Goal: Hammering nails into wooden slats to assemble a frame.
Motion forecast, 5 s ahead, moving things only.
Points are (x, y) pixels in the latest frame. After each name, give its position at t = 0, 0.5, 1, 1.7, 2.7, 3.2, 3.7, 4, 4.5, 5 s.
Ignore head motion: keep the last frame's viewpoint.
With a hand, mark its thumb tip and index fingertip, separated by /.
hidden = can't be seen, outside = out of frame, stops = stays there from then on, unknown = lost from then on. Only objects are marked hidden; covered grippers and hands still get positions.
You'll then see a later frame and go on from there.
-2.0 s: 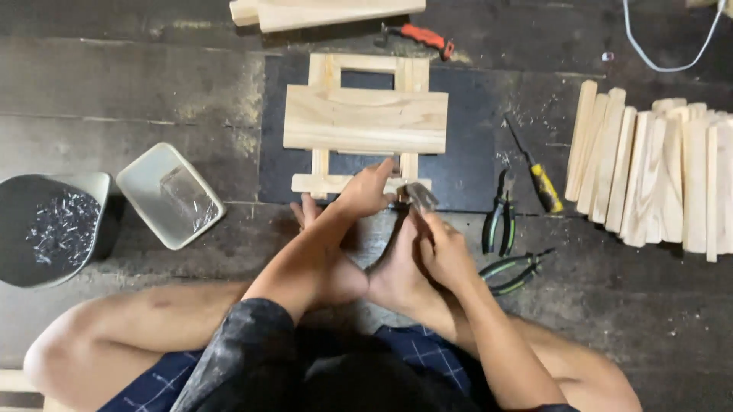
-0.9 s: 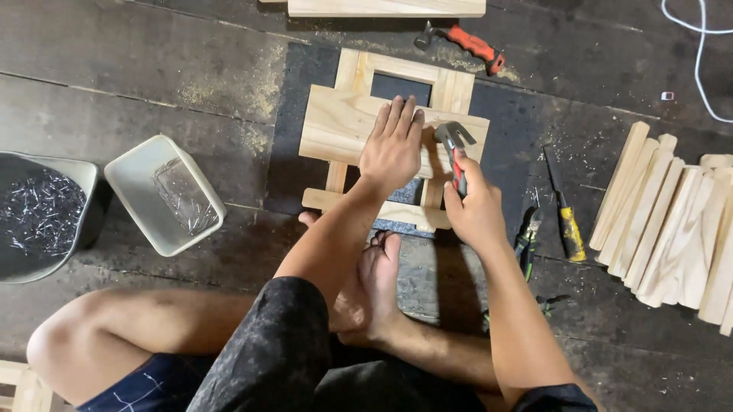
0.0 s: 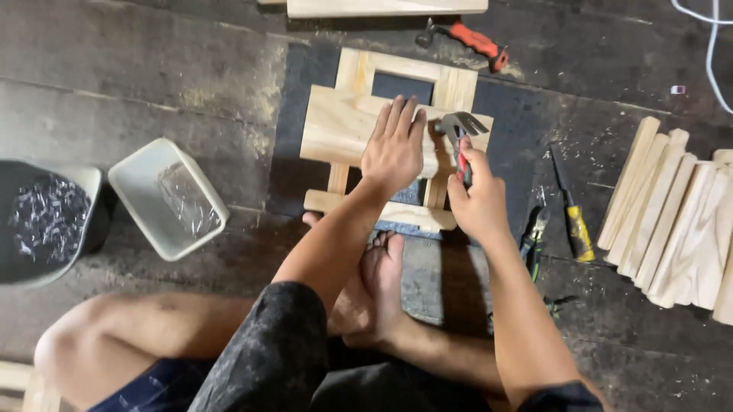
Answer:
claw hammer with red and black grip: (463, 147) (459, 155) (461, 152) (473, 199) outside outside (527, 295) (495, 287) (485, 251) (461, 203)
wooden frame assembly with wide slat: (395, 137) (396, 142) (391, 140) (398, 163) (395, 114) (395, 114) (395, 114) (395, 114) (387, 144) (382, 155)
left hand: (412, 141)/(418, 116) (411, 146)/(418, 121) (408, 140)/(417, 115) (416, 148)/(419, 130) (451, 388)/(457, 372) outside (439, 338)/(439, 331) (412, 252)/(417, 234) (417, 127)/(410, 110) (411, 135)/(405, 129)
right hand: (452, 183)/(460, 158) (451, 187)/(457, 170) (454, 182)/(461, 162) (464, 221)/(476, 184) unknown

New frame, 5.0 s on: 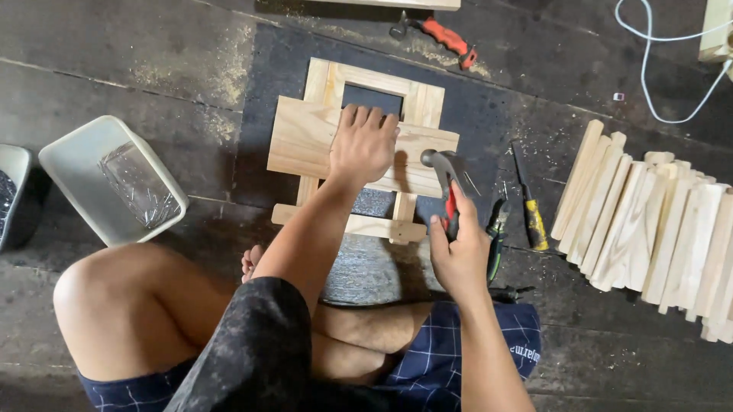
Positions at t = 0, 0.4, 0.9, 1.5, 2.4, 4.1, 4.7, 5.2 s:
claw hammer with red and black grip: (449, 192) (447, 194) (464, 196) (463, 205) (443, 201) (406, 212) (405, 207) (407, 196)
wooden frame assembly with wide slat: (362, 147) (364, 151) (366, 143) (365, 144) (360, 144) (346, 165) (352, 157) (353, 150)
left hand: (396, 127)/(388, 122) (396, 126)/(390, 122) (396, 125)/(390, 122) (396, 122)/(388, 121) (389, 131)/(385, 128) (349, 382)/(348, 378) (285, 131)/(256, 120) (285, 121)/(257, 119)
right hand: (435, 219)/(452, 181) (433, 215)/(446, 193) (435, 219)/(450, 203) (434, 220)/(461, 207) (417, 227)/(427, 209) (397, 234)/(412, 211) (394, 234)/(410, 207) (393, 220)/(414, 193)

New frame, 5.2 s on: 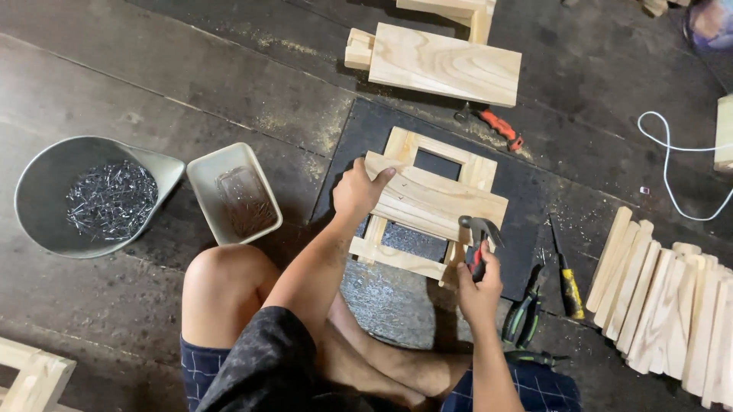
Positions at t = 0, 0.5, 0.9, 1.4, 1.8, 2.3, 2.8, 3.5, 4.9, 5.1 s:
claw hammer with red and black grip: (478, 246) (453, 216) (444, 213) (435, 209) (460, 220) (452, 220) (448, 216) (430, 219) (429, 228) (446, 227)
wooden frame assembly with wide slat: (434, 203) (439, 220) (438, 216) (442, 214) (442, 215) (439, 218) (439, 210) (430, 211) (439, 215) (442, 210)
left hand: (389, 171)/(362, 167) (395, 186)/(369, 183) (396, 186)/(369, 181) (400, 186)/(371, 180) (397, 184)/(371, 181) (395, 183)/(370, 182) (393, 182)/(367, 180) (393, 186)/(367, 183) (399, 182)/(372, 184) (399, 181)/(372, 183)
right hand: (463, 265)/(483, 246) (441, 236)/(459, 203) (433, 239)/(450, 206) (432, 239)/(441, 207) (440, 239)/(451, 222) (432, 238)/(441, 228) (427, 236)/(431, 228) (429, 250)/(433, 224) (426, 251)/(431, 235) (424, 251)/(429, 237)

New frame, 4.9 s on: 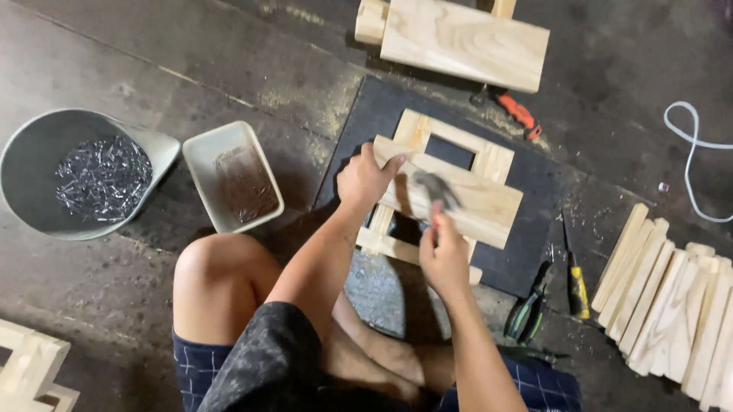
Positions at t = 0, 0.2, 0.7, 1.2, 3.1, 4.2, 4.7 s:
claw hammer with red and black grip: (436, 206) (454, 206) (442, 209) (421, 203) (522, 238) (518, 234) (509, 239)
wooden frame assembly with wide slat: (444, 192) (449, 189) (455, 190) (461, 194) (484, 144) (503, 174) (503, 174)
small wooden spacer block: hidden hidden hidden hidden hidden (456, 147) (456, 166)
left hand: (404, 156)/(374, 157) (404, 155)/(374, 156) (404, 153)/(374, 152) (401, 154)/(371, 150) (377, 131)/(377, 125) (437, 168)/(439, 149) (429, 170)/(432, 154)
right hand: (432, 230)/(438, 214) (430, 230)/(435, 216) (421, 231)/(429, 217) (422, 238)/(424, 212) (494, 238)/(509, 230) stops

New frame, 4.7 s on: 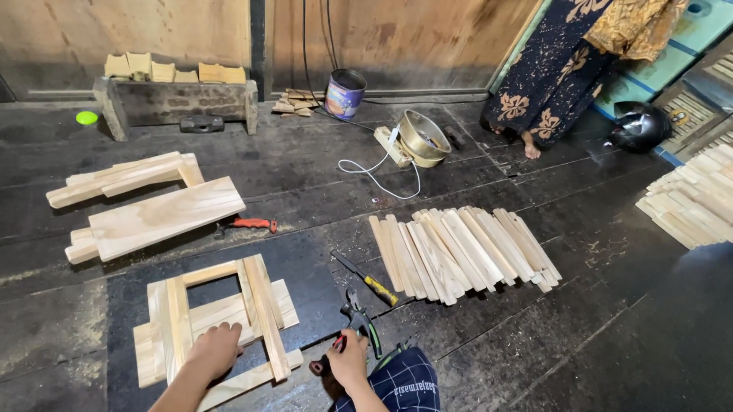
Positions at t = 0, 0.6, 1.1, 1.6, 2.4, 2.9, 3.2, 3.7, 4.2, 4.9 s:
claw hammer with red and black grip: (342, 340) (333, 349) (327, 350) (324, 382) (339, 390) stops
wide wooden board: (167, 217) (167, 217) (167, 217) (167, 217) (160, 244) (192, 348) (197, 351) (192, 373) stops
small wooden spacer block: (238, 335) (232, 348) (238, 343) outside outside outside stops
left hand: (239, 350)/(233, 336) (231, 363)/(223, 356) (249, 346)/(227, 339) (106, 365)/(50, 360) (152, 285)/(141, 238) (175, 399)/(169, 345) outside/(140, 378) outside/(126, 403) outside/(124, 404) outside/(127, 402)
right hand: (332, 351)/(342, 332) (324, 357)/(328, 339) (323, 354)/(327, 337) (320, 332)/(327, 314) (234, 398)/(242, 356) (271, 373)/(258, 334) (272, 369)/(259, 338) (265, 381)/(262, 364) (265, 379)/(266, 368) (238, 397)/(248, 370)

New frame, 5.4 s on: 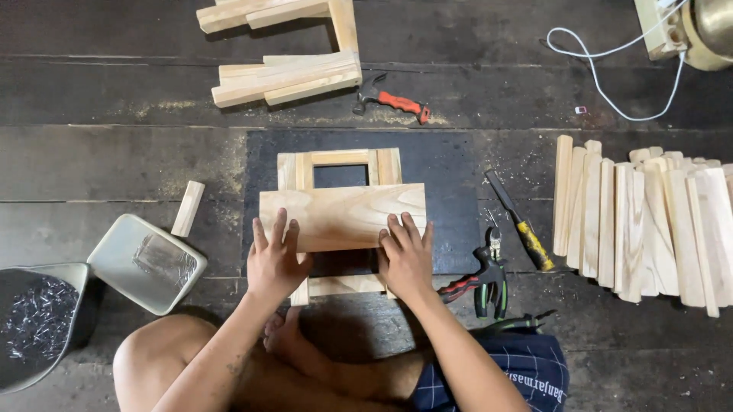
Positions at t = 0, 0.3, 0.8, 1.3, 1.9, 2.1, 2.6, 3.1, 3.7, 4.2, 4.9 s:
claw hammer with red and black grip: (467, 282) (467, 282) (467, 282) (467, 282) (467, 282) (467, 282) (467, 282) (449, 262) (448, 269) (460, 286) (472, 280)
small bunch of nails: hidden hidden hidden hidden hidden hidden hidden hidden (192, 247) (180, 250) (400, 224)
left hand: (305, 255)/(293, 222) (310, 258)/(296, 223) (309, 262)/(292, 226) (315, 260)/(296, 225) (313, 259)/(298, 227) (314, 259)/(299, 227) (310, 261)/(296, 225) (181, 262)/(177, 255) (191, 253)/(188, 253) (189, 262)/(190, 247) (396, 228)/(405, 225)
right hand: (379, 244)/(381, 232) (384, 243)/(386, 235) (385, 245)/(384, 232) (387, 244)/(386, 235) (386, 246)/(389, 239) (387, 246)/(389, 241) (382, 246)/(388, 241) (441, 237)/(453, 225) (438, 243)/(449, 233) (463, 263)/(474, 257) (459, 281)/(485, 272)

